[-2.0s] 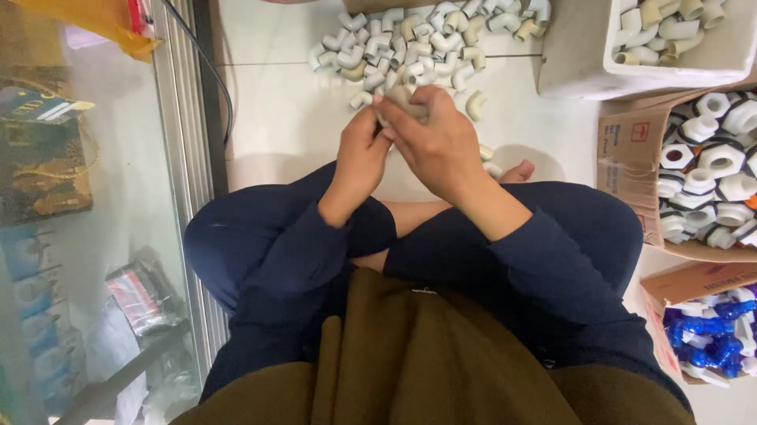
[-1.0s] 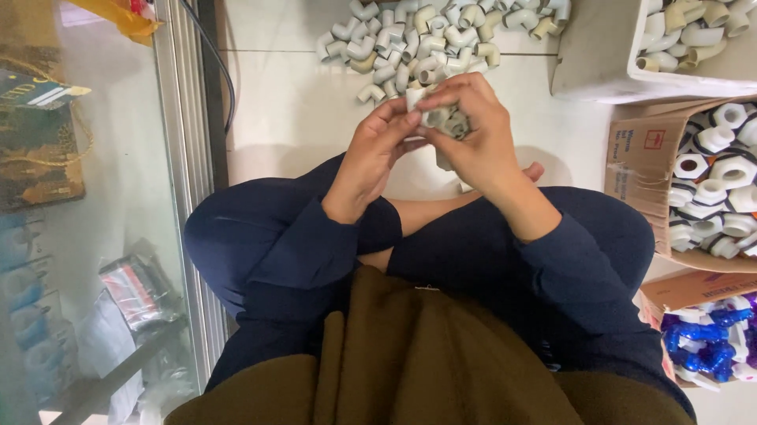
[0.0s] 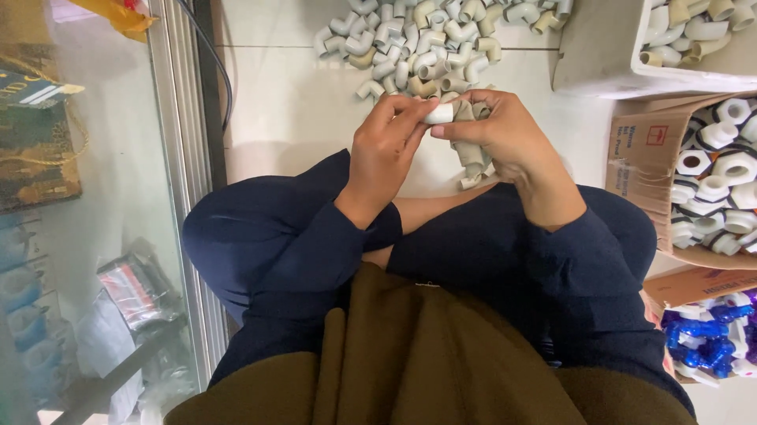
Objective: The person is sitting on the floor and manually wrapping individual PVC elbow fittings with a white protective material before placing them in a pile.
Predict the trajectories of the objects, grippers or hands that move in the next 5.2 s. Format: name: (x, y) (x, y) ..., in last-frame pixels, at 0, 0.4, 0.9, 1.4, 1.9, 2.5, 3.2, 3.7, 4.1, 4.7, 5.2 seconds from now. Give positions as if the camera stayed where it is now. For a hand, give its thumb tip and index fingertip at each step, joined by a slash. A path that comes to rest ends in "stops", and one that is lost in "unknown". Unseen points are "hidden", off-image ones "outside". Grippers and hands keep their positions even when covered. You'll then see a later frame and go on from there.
grey-beige folded sheet: (468, 132) (442, 95) (505, 98) (583, 69) (554, 70) (417, 92) (446, 108) (444, 95) (440, 82) (464, 136) (466, 120)
white PVC elbow fitting: (439, 113) (412, 107) (485, 68) hidden hidden hidden hidden hidden hidden hidden hidden
white PVC elbow fitting: hidden hidden hidden hidden (463, 112) (386, 66) (433, 88) (429, 78) (411, 70) (437, 87) (428, 72)
left hand: (426, 119)/(435, 100) (414, 116)/(397, 64) (445, 119)/(421, 69) (510, 187)/(517, 174) (453, 119)/(455, 123) (374, 55)/(383, 49) (426, 79)/(432, 62) (428, 82)/(432, 74) (403, 69)/(414, 63) (433, 84)/(449, 69) (435, 86)/(418, 67)
right hand: (432, 139)/(443, 120) (421, 115)/(414, 91) (509, 59)/(508, 66) (582, 33)/(609, 21) (552, 46)/(579, 40) (420, 112)/(399, 92) (450, 86)/(442, 48) (447, 91)/(448, 48) (434, 96)/(423, 67) (443, 105)/(443, 120) (463, 87)/(444, 94)

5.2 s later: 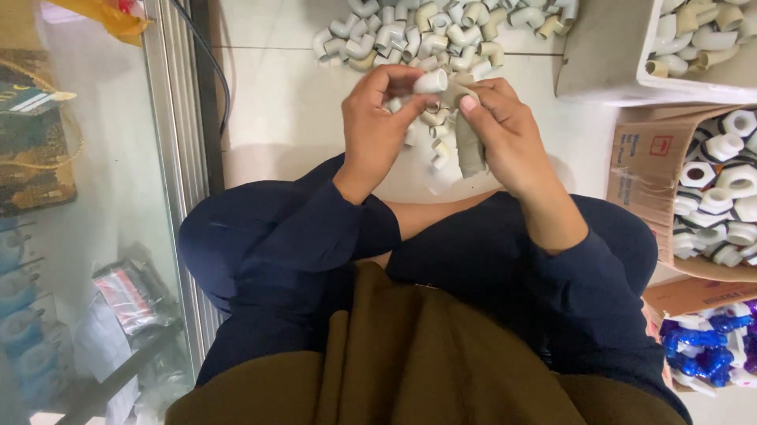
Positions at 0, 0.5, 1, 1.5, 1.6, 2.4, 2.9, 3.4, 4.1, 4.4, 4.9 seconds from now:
grey-beige folded sheet: (468, 132) (484, 67) (632, 63) (533, 73) (512, 87) (446, 92) (456, 136) (465, 116) (479, 70) (466, 80) (475, 119)
white PVC elbow fitting: hidden hidden hidden hidden hidden (426, 83) (448, 89) (424, 69) (446, 83) (442, 94) (440, 111)
left hand: (437, 96)/(420, 77) (443, 109)/(414, 55) (409, 101)/(393, 98) (388, 141)/(394, 138) (397, 147)/(398, 146) (416, 81)/(411, 66) (448, 103)/(441, 80) (414, 70)/(407, 59) (437, 91)/(456, 93) (439, 92)/(447, 111) (434, 94)/(446, 118)
right hand: (466, 100)/(447, 105) (477, 90)/(473, 65) (716, 11)/(655, 27) (534, 60)/(528, 43) (528, 53)/(506, 45) (446, 105)/(441, 66) (453, 104)/(435, 96) (474, 98)/(461, 69) (473, 95)/(472, 48) (461, 97)/(455, 57) (451, 111)/(442, 80)

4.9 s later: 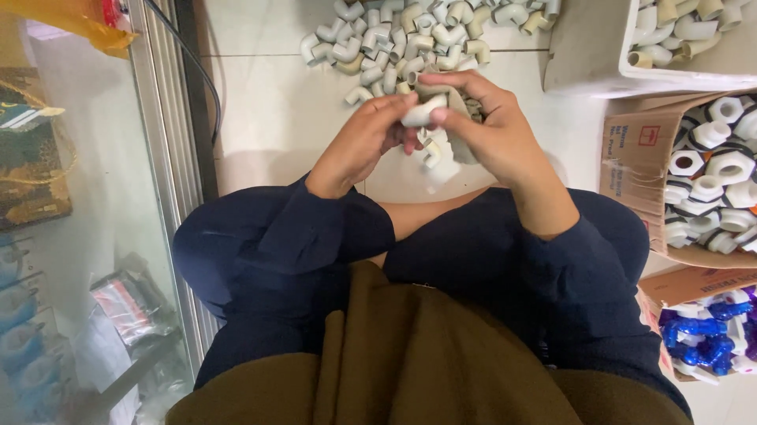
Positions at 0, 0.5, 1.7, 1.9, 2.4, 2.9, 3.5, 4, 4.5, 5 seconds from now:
grey-beige folded sheet: (458, 118) (468, 106) (400, 105) (412, 100) (418, 106) (446, 132) (445, 120) (443, 132) (460, 118) (450, 108)
white PVC elbow fitting: (423, 112) (406, 97) hidden hidden hidden hidden hidden hidden hidden hidden
cream PVC elbow fitting: (432, 155) (432, 155) hidden hidden (403, 102) (418, 113) (412, 110) (413, 100) (411, 99) (430, 118)
left hand: (417, 95)/(431, 118) (391, 75)/(401, 80) (402, 125)/(401, 111) (401, 123)/(397, 110) (405, 115)/(401, 96) (402, 106)/(402, 95) (408, 107)/(405, 94) (414, 110)/(402, 88) (410, 107)/(420, 103) (428, 127)/(432, 112)
right hand: (433, 112)/(423, 81) (423, 107)/(451, 101) (419, 110)/(389, 95) (411, 119)/(383, 98) (431, 109)/(422, 70) (423, 126)/(424, 97) (404, 128)/(427, 100) (415, 118)/(428, 98) (437, 100)/(440, 77) (438, 100)/(443, 60)

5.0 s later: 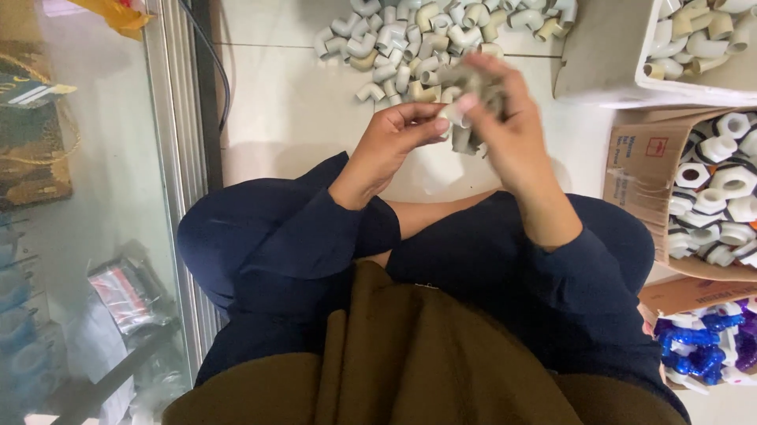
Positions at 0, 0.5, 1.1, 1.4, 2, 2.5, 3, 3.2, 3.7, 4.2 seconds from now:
grey-beige folded sheet: (473, 106) (478, 117) (446, 99) (485, 110) (624, 76) (579, 79) (476, 113) (495, 107) (486, 92) (456, 141)
cream PVC elbow fitting: (451, 116) (439, 107) (414, 103) (435, 96) hidden hidden hidden hidden hidden hidden
white PVC elbow fitting: (416, 134) (416, 134) (416, 134) (416, 134) (430, 121) (441, 110) (432, 97) (444, 80) (453, 83) (447, 93)
left hand: (446, 125)/(450, 111) (437, 115)/(433, 93) (407, 98)/(407, 99) (417, 92)/(413, 94) (404, 133)/(415, 135) (451, 103)/(441, 111) (421, 75)/(423, 88) (443, 85)/(442, 61) (443, 93)/(450, 61) (454, 89)/(457, 73)
right hand: (462, 98)/(469, 58) (441, 117)/(463, 109) (447, 116)/(426, 101) (444, 114)/(465, 90) (681, 27)/(646, 34) (624, 26)/(585, 31) (467, 102)/(455, 97) (488, 81)/(479, 63) (482, 80)/(475, 55) (469, 89)/(450, 94)

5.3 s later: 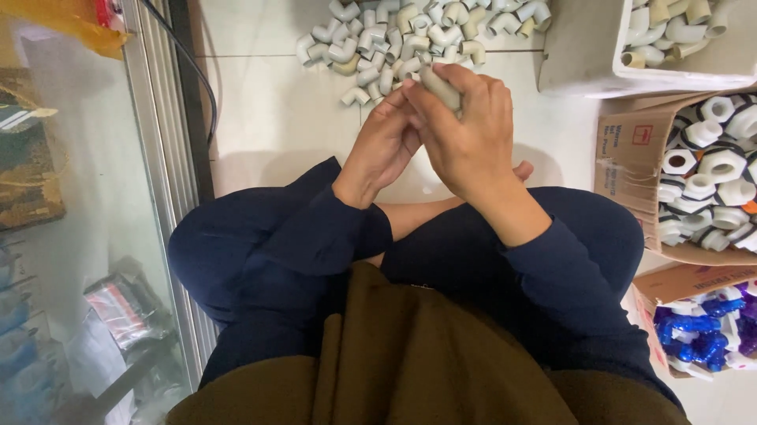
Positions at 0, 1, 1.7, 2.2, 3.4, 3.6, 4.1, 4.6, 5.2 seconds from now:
grey-beige folded sheet: (440, 87) (538, 70) (434, 82) (456, 128) (460, 119) (455, 71) (436, 88) (460, 122) (627, 76)
white PVC elbow fitting: hidden (375, 119) (411, 109) (419, 103) (426, 79) (430, 95) (415, 102) (414, 104) hidden
left hand: (424, 110)/(428, 93) (365, 126)/(363, 123) (427, 117)/(411, 109) (425, 110)/(413, 96) (417, 93)/(416, 71) (429, 105)/(421, 83) (409, 92)/(420, 92) (406, 85)/(403, 120) (390, 103)/(391, 104)
right hand: (419, 101)/(412, 86) (532, 55)/(538, 41) (421, 97)/(409, 77) (423, 109)/(426, 93) (444, 89)/(452, 98) (419, 104)/(422, 65) (422, 110)/(420, 82) (412, 111)/(438, 115) (669, 15)/(677, 14)

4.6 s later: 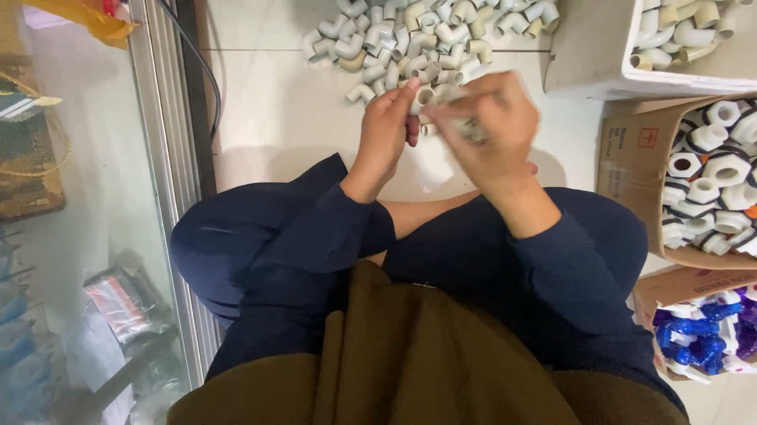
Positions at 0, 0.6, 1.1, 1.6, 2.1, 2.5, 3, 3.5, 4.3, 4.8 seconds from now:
grey-beige folded sheet: (471, 118) (636, 77) (591, 72) (522, 75) (391, 112) (431, 90) (460, 156) (427, 99) (430, 88) (431, 101)
white PVC elbow fitting: (360, 92) (360, 92) (385, 96) (410, 99) (371, 91) (404, 89) (429, 115) (397, 75) (403, 102) (409, 108)
left hand: (415, 81)/(411, 116) (397, 99)/(397, 100) (356, 108)/(362, 93) (421, 95)/(400, 89) (362, 69)/(385, 72) (404, 75)/(404, 72) (441, 120)/(446, 99) (396, 91)/(418, 77) (396, 83)/(423, 103) (403, 82)/(412, 95)
right hand: (422, 107)/(448, 111) (682, 16)/(689, 15) (608, 32)/(628, 19) (518, 61)/(534, 27) (405, 133)/(379, 117) (419, 114)/(416, 71) (432, 120)/(417, 129) (410, 112)/(410, 83) (419, 114)/(408, 77) (423, 111)/(420, 93)

